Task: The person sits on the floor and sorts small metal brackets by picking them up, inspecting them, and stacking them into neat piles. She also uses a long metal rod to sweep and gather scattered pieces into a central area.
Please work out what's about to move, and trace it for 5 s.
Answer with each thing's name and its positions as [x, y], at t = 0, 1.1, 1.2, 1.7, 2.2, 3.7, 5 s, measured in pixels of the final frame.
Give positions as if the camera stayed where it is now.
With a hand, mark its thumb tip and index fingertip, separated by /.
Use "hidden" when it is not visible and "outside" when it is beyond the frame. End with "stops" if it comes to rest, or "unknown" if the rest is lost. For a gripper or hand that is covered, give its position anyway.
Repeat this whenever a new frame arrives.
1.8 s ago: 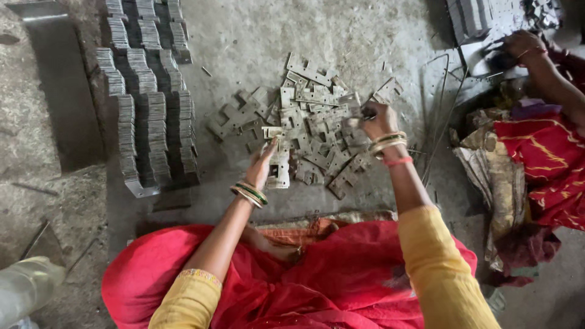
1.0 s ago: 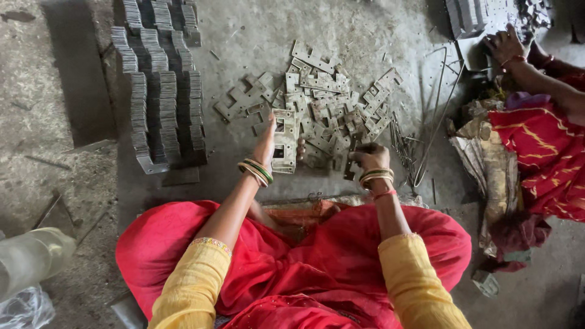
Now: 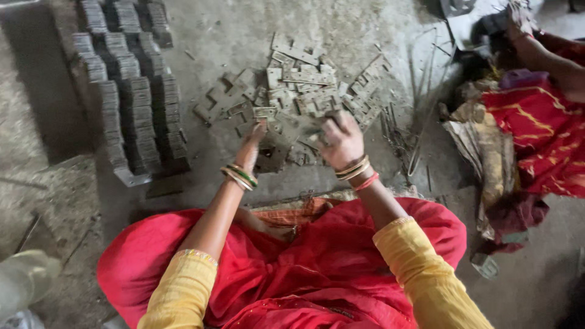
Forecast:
stack of notched metal brackets: [272, 142] [274, 140] [273, 139] [269, 138] [270, 141] [265, 130] [265, 131]
notched metal bracket: hidden [417, 100] [411, 123] [273, 41] stops
notched metal bracket: hidden hidden hidden [402, 127] [313, 123] hidden hidden
left hand: [263, 126]/[263, 120] [272, 134]/[269, 126] [273, 134]/[269, 124] [267, 133]/[267, 123] [255, 118]/[282, 131] [252, 118]/[264, 118] [244, 116]/[256, 110]
right hand: [322, 135]/[322, 120] [426, 112]/[429, 104] [412, 126]/[418, 120] [413, 125]/[420, 124] [318, 121]/[313, 113] [337, 122]/[343, 103] [334, 146]/[321, 129]

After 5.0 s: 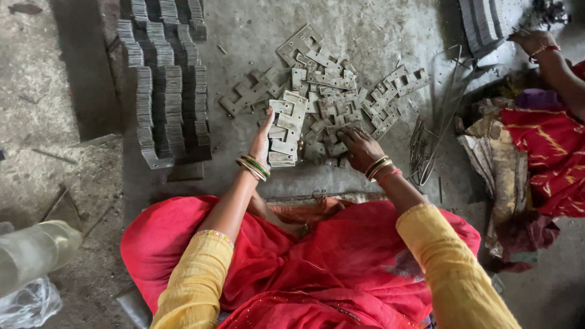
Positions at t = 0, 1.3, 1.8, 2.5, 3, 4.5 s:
stack of notched metal brackets: [286, 130] [286, 129] [291, 129] [277, 120] [279, 123] [257, 113]
left hand: [268, 113]/[279, 109] [275, 117]/[285, 109] [272, 115]/[276, 104] [254, 101]/[257, 94] [281, 120]/[279, 108] [231, 94]/[258, 90]
right hand: [352, 151]/[341, 133] [329, 158]/[332, 148] [317, 145]/[323, 125] [328, 128]/[328, 106] [328, 161]/[338, 157] [288, 163]/[287, 150]

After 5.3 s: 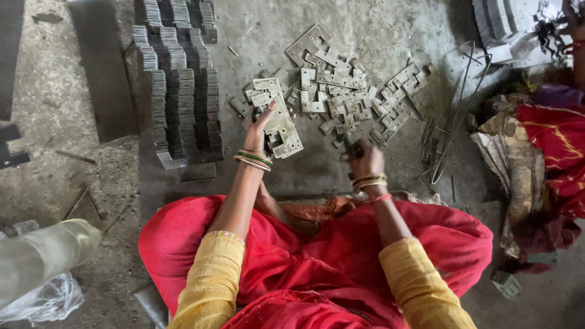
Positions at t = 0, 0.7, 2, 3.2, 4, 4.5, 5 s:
stack of notched metal brackets: [277, 119] [284, 132] [285, 131] [286, 128] [277, 126] [279, 126] [281, 128]
left hand: [271, 106]/[275, 100] [262, 118]/[261, 108] [267, 108]/[269, 100] [265, 111]/[279, 110] [258, 109]/[273, 106] [274, 118]/[281, 116] [265, 115]/[278, 108]
right hand: [343, 155]/[351, 146] [361, 115]/[351, 102] [333, 125]/[349, 106] [331, 105]/[330, 88] [341, 127]/[333, 108] [380, 150]/[384, 135] [355, 125]/[355, 116]

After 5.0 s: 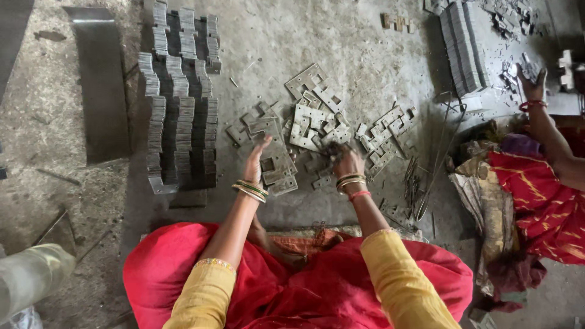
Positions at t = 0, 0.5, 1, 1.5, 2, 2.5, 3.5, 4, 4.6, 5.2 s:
notched metal bracket: hidden [337, 151] [336, 156] [295, 153] hidden hidden hidden hidden hidden hidden
notched metal bracket: hidden hidden hidden hidden hidden hidden [321, 175] [308, 169] hidden hidden
left hand: [260, 144]/[271, 137] [267, 142]/[275, 134] [266, 140]/[273, 133] [271, 141]/[277, 137] [261, 137]/[271, 133] [261, 135]/[272, 130] [252, 131]/[276, 135] [255, 134]/[266, 126] [259, 136]/[279, 137] [255, 135]/[278, 137]
right hand: [342, 156]/[342, 147] [340, 158]/[345, 141] [338, 165]/[346, 146] [328, 150]/[332, 137] [330, 124]/[349, 134] [325, 125]/[337, 117] [331, 131]/[325, 120] [317, 166]/[320, 157] [319, 126]/[318, 105] [313, 125]/[318, 110]

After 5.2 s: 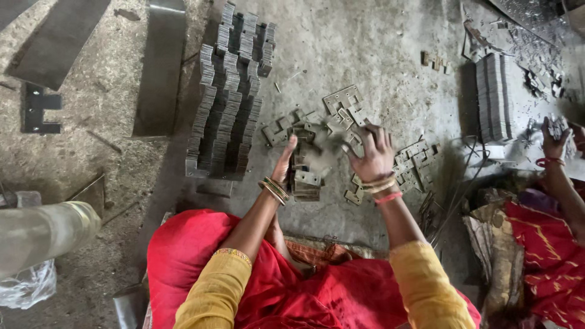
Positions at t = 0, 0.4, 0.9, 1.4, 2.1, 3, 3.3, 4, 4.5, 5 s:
stack of notched metal brackets: [306, 166] [309, 161] [309, 160] [308, 161] [310, 167] [310, 171] [310, 168] [333, 201] [311, 221] [305, 237]
notched metal bracket: hidden hidden hidden hidden [362, 198] [371, 185] [377, 162] hidden hidden hidden
left hand: [294, 138]/[312, 145] [298, 141]/[313, 145] [294, 139]/[308, 142] [293, 138]/[305, 138] [303, 148]/[310, 145] [306, 149]/[310, 147] [306, 151]/[313, 151] [319, 218]/[319, 185] [302, 231]/[302, 200] [311, 214]/[300, 206]
right hand: [349, 141]/[357, 128] [329, 159]/[327, 142] [349, 175]/[358, 162] [343, 184]/[354, 168] [366, 198]/[379, 188] [374, 200]/[378, 199] [380, 179]/[384, 163] [324, 214]/[362, 192] [307, 236]/[321, 212] [307, 243]/[319, 214]

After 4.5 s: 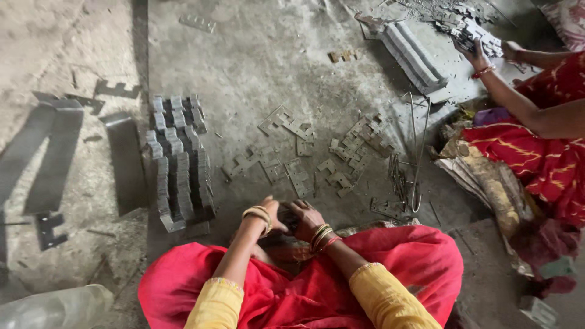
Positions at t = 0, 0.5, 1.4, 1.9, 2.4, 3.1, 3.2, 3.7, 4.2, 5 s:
stack of notched metal brackets: [288, 218] [274, 226] [279, 229] [275, 211] [278, 208] [274, 203] [274, 202] [277, 203] [194, 215] [183, 206]
left hand: [287, 230]/[279, 206] [261, 202]/[253, 201] [271, 203]/[266, 203] [247, 189]/[257, 187] [249, 185]/[257, 180] [264, 217]/[255, 179] [255, 217]/[254, 180] [252, 214]/[260, 174] [171, 227]/[161, 183] [158, 230]/[165, 211]
right hand: [285, 229]/[287, 205] [285, 233]/[282, 205] [286, 239]/[282, 207] [287, 225]/[285, 197] [279, 221]/[298, 183] [283, 216]/[293, 180] [283, 215]/[296, 179] [281, 220]/[293, 189] [213, 220]/[221, 181] [211, 214]/[201, 208]

